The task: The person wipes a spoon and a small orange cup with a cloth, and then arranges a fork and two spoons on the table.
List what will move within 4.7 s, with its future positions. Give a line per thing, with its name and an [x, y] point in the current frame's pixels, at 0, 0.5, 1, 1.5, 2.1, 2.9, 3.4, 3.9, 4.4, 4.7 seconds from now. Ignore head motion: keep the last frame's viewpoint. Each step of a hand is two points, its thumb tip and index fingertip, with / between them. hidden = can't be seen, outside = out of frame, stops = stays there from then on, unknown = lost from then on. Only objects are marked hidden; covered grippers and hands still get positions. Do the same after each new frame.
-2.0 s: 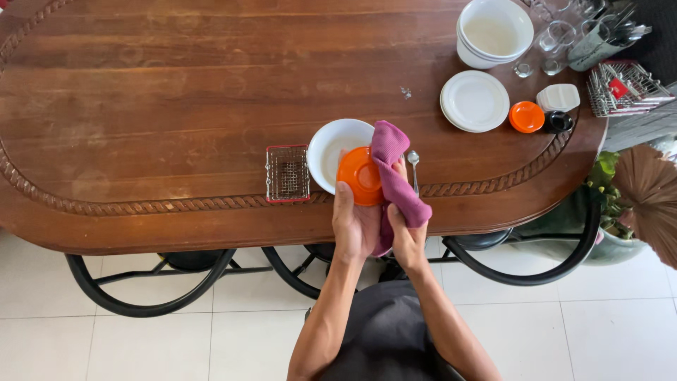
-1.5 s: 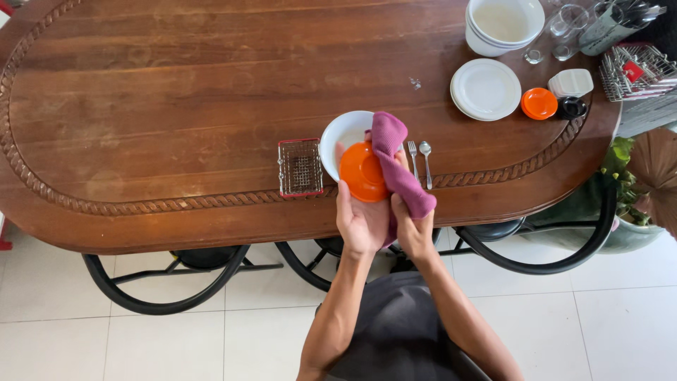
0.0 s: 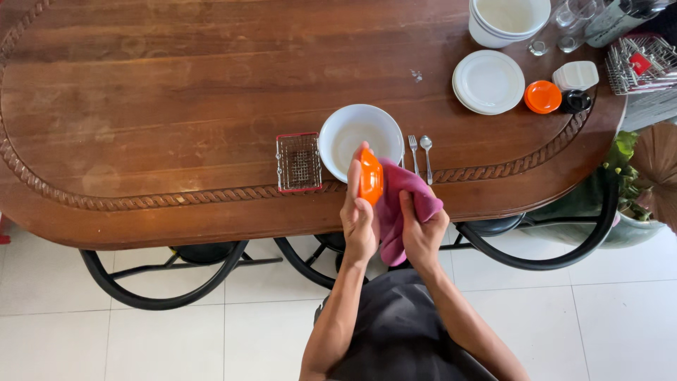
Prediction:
small orange cup: [370, 178] [391, 186] [399, 190] [389, 189] [404, 192] [391, 191] [386, 193] [380, 195] [383, 196] [388, 202]
purple cloth: [400, 201] [415, 200] [416, 211] [413, 205] [427, 200] [418, 215] [415, 200] [414, 201] [442, 198] [398, 181]
left hand: [357, 203]/[351, 156] [383, 210]/[380, 171] [388, 222]/[383, 176] [377, 212]/[375, 169] [393, 218]/[394, 172] [373, 208]/[379, 167] [361, 202]/[378, 167] [356, 199]/[370, 171] [356, 198]/[370, 167] [391, 210]/[395, 185]
right hand: [402, 192]/[403, 189] [408, 200]/[408, 193] [422, 200]/[422, 194] [406, 212]/[406, 198] [416, 206]/[418, 195] [412, 221]/[410, 208] [414, 226]/[412, 198] [421, 225]/[418, 196] [461, 199]/[455, 190] [398, 220]/[399, 191]

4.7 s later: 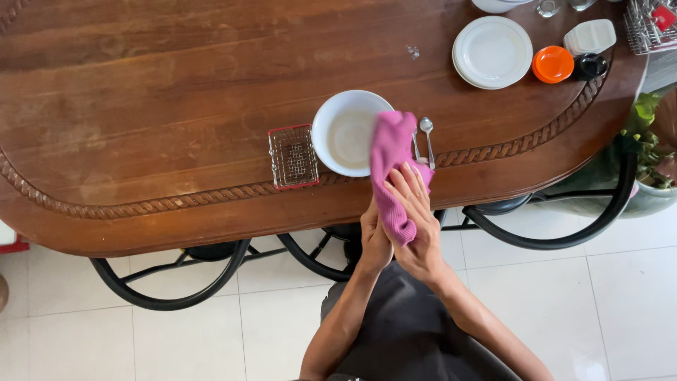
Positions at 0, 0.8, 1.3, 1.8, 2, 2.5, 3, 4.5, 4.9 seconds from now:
small orange cup: [383, 195] [400, 217] [392, 203] [385, 199] [384, 196] [376, 185] [376, 185] [389, 184] [379, 183]
purple cloth: [391, 173] [407, 188] [409, 180] [410, 170] [411, 179] [413, 183] [412, 187] [424, 179] [410, 178]
left hand: [386, 202]/[391, 174] [399, 223]/[413, 202] [384, 215]/[397, 184] [358, 212]/[362, 165] [366, 212]/[358, 166] [394, 204]/[360, 167] [397, 199]/[362, 168] [412, 210]/[367, 167] [397, 204]/[355, 164]
right hand: [393, 214]/[393, 183] [420, 219]/[405, 182] [408, 203]/[409, 171] [414, 197]/[405, 177] [409, 204]/[406, 181] [416, 207]/[412, 186] [417, 222]/[409, 200] [439, 197]/[420, 180] [427, 198]/[412, 178]

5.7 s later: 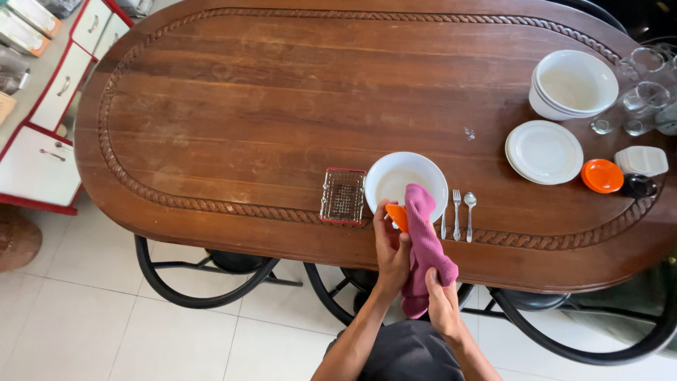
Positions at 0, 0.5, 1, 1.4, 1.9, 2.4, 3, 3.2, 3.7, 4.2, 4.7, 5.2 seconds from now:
small orange cup: [399, 217] [406, 232] [413, 229] [414, 232] [416, 236] [423, 244] [419, 246] [418, 243] [417, 228] [414, 209] [426, 213] [419, 224]
purple cloth: [425, 243] [422, 229] [427, 222] [424, 229] [432, 229] [438, 229] [435, 229] [442, 229] [450, 222] [446, 230] stops
left hand: [406, 235]/[391, 200] [411, 236]/[406, 205] [411, 241]/[420, 217] [409, 235]/[421, 211] [417, 242]/[436, 223] [418, 253]/[434, 227] [410, 244]/[433, 237] [401, 242]/[428, 238] [391, 233]/[418, 210] [401, 226]/[419, 203] [419, 230]/[430, 213] [405, 225]/[418, 194]
right hand: [433, 270]/[423, 254] [429, 250]/[420, 235] [438, 237]/[428, 222] [430, 252]/[421, 236] [432, 253]/[426, 233] [437, 252]/[441, 220] [433, 255]/[438, 222] [448, 241]/[442, 231] [453, 241]/[446, 227] [456, 239]/[446, 226] [458, 246]/[446, 233] [456, 245]/[444, 232]

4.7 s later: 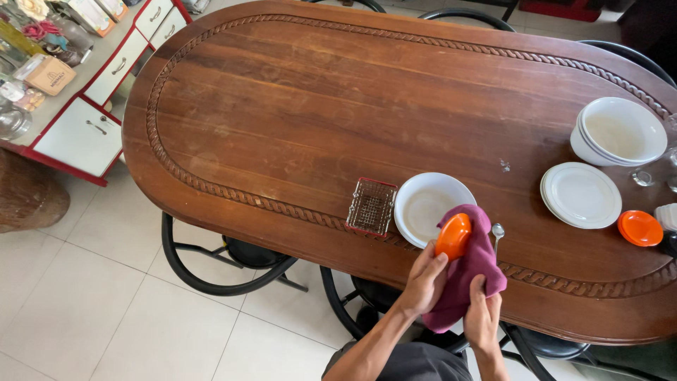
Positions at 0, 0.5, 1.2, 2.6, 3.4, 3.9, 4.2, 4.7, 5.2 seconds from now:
small orange cup: [453, 237] [446, 247] [451, 249] [474, 260] [455, 253] [452, 253] [467, 245] [478, 269] [455, 267]
purple cloth: [472, 262] [473, 259] [476, 260] [497, 266] [474, 273] [470, 268] [481, 278] [491, 267] [475, 270]
left hand: [444, 253]/[457, 238] [431, 245]/[447, 217] [439, 253]/[434, 219] [478, 277]/[460, 235] [465, 270]/[450, 234] [462, 273]/[444, 230] [466, 262]/[455, 223] [475, 275]/[487, 245] [445, 266]/[463, 249]
right hand: [480, 276]/[468, 261] [477, 275]/[466, 260] [479, 280]/[470, 259] [512, 281]/[495, 262] [483, 294]/[476, 271] [477, 284]/[463, 266] [484, 302]/[488, 260] [493, 292]/[488, 253] [477, 276]/[474, 252]

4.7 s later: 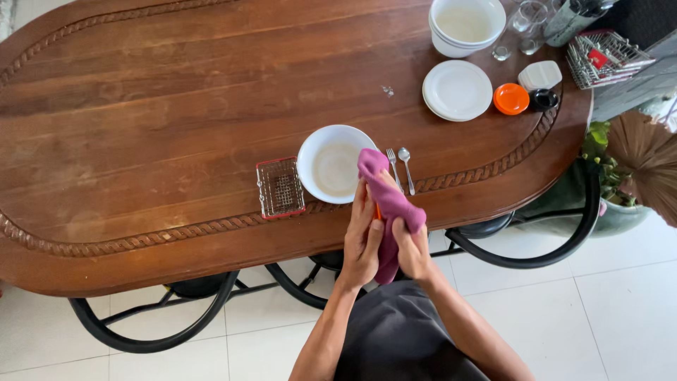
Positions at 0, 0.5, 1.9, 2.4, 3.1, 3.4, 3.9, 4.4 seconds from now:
small orange cup: [378, 210] [363, 213] [352, 206] [358, 199] [379, 218] [350, 225] [346, 218] [360, 218]
purple cloth: [388, 202] [383, 207] [374, 187] [383, 202] [405, 201] [369, 222] [368, 219] [387, 248]
left hand: [376, 217]/[378, 184] [352, 218]/[366, 193] [339, 220]/[343, 183] [341, 216]/[345, 174] [356, 207]/[377, 200] [332, 210]/[348, 199] [325, 203]/[346, 193] [365, 223]/[361, 195]
right hand: [395, 226]/[384, 190] [385, 213]/[378, 190] [385, 226]/[381, 202] [387, 240]/[381, 211] [411, 212]/[404, 205] [368, 241]/[365, 226] [369, 267]/[361, 236] [387, 243]/[373, 238]

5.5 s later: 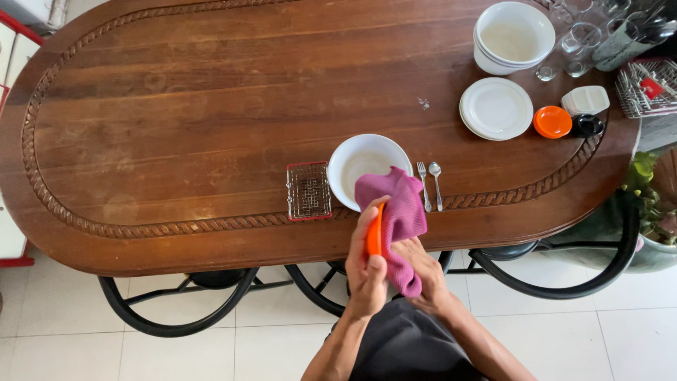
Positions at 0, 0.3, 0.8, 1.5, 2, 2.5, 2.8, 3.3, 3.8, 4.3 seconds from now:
small orange cup: [376, 231] [380, 233] [379, 223] [385, 214] [376, 220] [377, 213] [384, 224] [382, 226] [383, 227] [384, 237]
purple cloth: [400, 217] [407, 227] [402, 221] [413, 204] [404, 210] [404, 218] stops
left hand: [369, 262]/[373, 207] [383, 263]/[384, 211] [382, 260]/[379, 205] [381, 236]/[387, 192] [373, 243]/[378, 197] [370, 240]/[379, 195] [380, 252]/[386, 203] [377, 250]/[385, 204] [382, 250]/[385, 205] [390, 262]/[387, 213]
right hand: [389, 275]/[387, 246] [404, 276]/[398, 241] [403, 273]/[395, 240] [411, 249]/[399, 218] [401, 255]/[389, 223] [398, 262]/[390, 231] [408, 258]/[395, 227] [407, 261]/[394, 230] [407, 258]/[394, 233] [406, 255]/[394, 225]

